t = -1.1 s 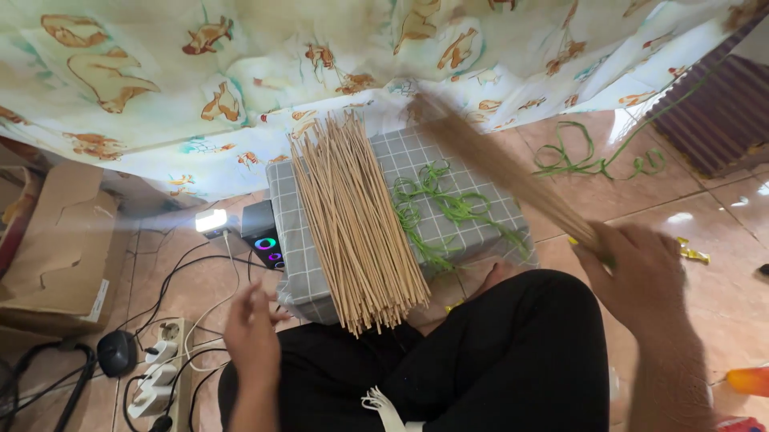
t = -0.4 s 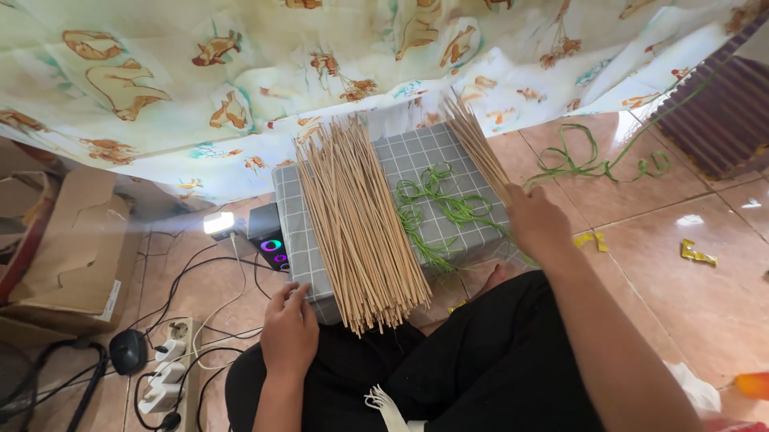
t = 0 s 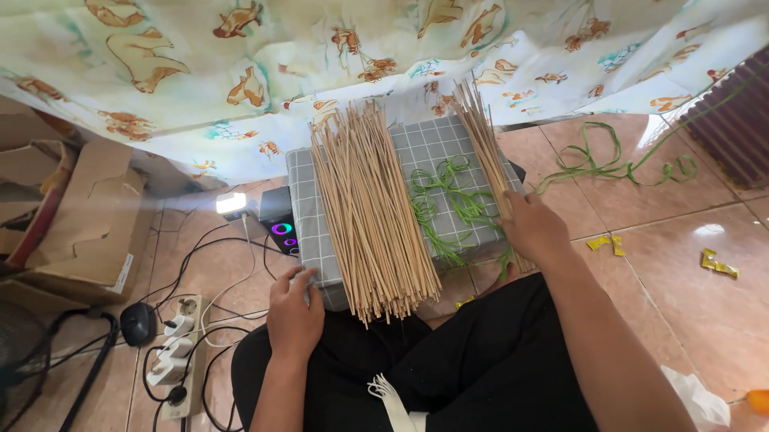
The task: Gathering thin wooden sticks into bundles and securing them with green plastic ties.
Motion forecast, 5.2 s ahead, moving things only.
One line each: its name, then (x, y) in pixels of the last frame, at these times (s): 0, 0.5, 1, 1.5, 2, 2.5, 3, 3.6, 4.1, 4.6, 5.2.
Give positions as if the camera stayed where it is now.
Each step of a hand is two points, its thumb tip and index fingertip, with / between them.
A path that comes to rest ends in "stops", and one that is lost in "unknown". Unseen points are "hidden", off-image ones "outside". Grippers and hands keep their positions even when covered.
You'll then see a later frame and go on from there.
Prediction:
untied handful of wooden sticks: hidden hidden hidden hidden (399, 210) (402, 211) (406, 205) (452, 169) (412, 172) (384, 179) (366, 190)
green plastic tie: (441, 240) (441, 240) (441, 240) (441, 240) (441, 240) (441, 240) (441, 240) (441, 240) (441, 240) (441, 240) (470, 197)
left hand: (312, 291)/(313, 271) (371, 270)/(367, 253) (395, 261)/(394, 244) (394, 260)/(393, 246) (396, 258)/(395, 245) (398, 263)/(397, 244) (400, 258)/(399, 245) (401, 259)/(399, 244) (409, 213)/(389, 207) (416, 190)/(422, 203) (391, 208)/(401, 209)
right hand: (503, 222)/(508, 193) (415, 263)/(430, 230) (404, 266)/(413, 234) (405, 268)/(416, 231) (408, 264)/(421, 222) (412, 267)/(426, 228) (421, 266)/(429, 225) (477, 225)/(473, 186) (439, 250)/(440, 206) (413, 266)/(419, 222) (468, 209)/(460, 204)

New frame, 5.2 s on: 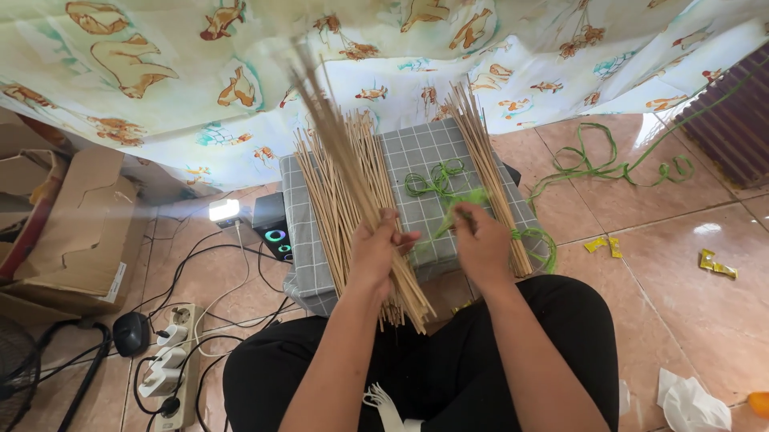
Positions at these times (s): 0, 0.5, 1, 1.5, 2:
untied handful of wooden sticks: (361, 196) (268, 169) (259, 157) (282, 172) (166, 210)
green plastic tie: (463, 205) (509, 190) (470, 206) stops
left hand: (385, 214)/(395, 215) (333, 240)/(349, 237) (345, 225)/(368, 231) (380, 248)/(384, 246) (284, 226)/(313, 246)
right hand: (463, 215)/(455, 210) (491, 199)/(490, 182) (423, 258)/(427, 237) (380, 313)/(375, 302) (405, 272)/(417, 245)

